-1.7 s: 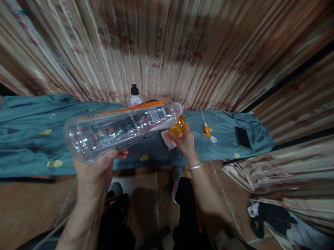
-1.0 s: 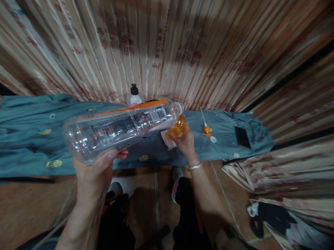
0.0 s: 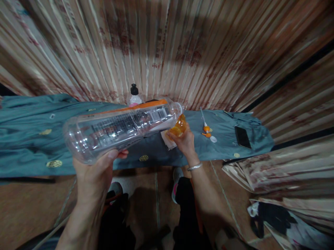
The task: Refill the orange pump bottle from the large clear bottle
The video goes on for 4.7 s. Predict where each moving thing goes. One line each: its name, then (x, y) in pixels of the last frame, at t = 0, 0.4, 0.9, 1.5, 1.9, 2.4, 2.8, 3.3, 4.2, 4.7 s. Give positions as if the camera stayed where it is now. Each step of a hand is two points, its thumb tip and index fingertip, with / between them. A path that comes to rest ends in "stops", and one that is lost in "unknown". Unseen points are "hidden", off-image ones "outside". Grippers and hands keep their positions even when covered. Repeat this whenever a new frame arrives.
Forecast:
left hand: (120, 150)/(109, 142) (120, 149)/(111, 143) (121, 150)/(109, 138) (120, 150)/(110, 142) (120, 150)/(113, 141) (121, 150)/(110, 143) (120, 150)/(105, 132) (121, 150)/(105, 135) (121, 150)/(111, 143) (123, 150)/(113, 142)

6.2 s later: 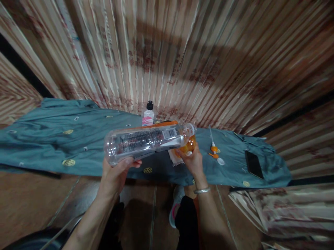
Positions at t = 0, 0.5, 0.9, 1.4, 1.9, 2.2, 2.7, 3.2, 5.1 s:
large clear plastic bottle: (148, 141) (152, 140) (148, 139) (145, 138) (140, 139) (141, 140) (139, 140) (139, 140) (136, 140)
left hand: (136, 156)/(134, 151) (137, 153)/(133, 142) (137, 151)/(132, 142) (136, 150)/(129, 141) (129, 152)/(127, 150) (134, 151)/(127, 148) (128, 154)/(127, 152) (132, 155)/(128, 155) (128, 158)/(119, 136)

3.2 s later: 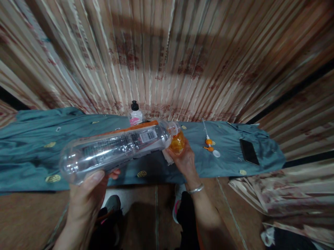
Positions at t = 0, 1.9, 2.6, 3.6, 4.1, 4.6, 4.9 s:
left hand: (109, 167)/(107, 167) (106, 171)/(96, 147) (106, 170)/(98, 158) (106, 169)/(94, 146) (105, 170)/(91, 141) (105, 170)/(89, 144) (104, 170)/(90, 146)

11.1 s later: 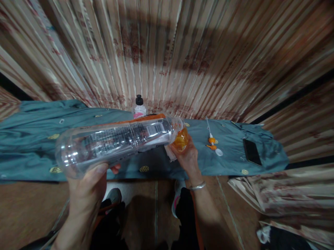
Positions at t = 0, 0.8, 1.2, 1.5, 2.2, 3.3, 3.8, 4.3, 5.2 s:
large clear plastic bottle: (120, 141) (120, 141) (120, 141) (120, 141) (120, 141) (122, 141) (118, 143) (118, 141) (133, 138)
left hand: (111, 161)/(89, 133) (110, 162)/(92, 135) (109, 162)/(92, 135) (111, 162)/(91, 135) (111, 161)/(93, 134) (111, 161)/(98, 141) (106, 158)/(102, 154) (107, 156)/(109, 161) (118, 156)/(109, 135)

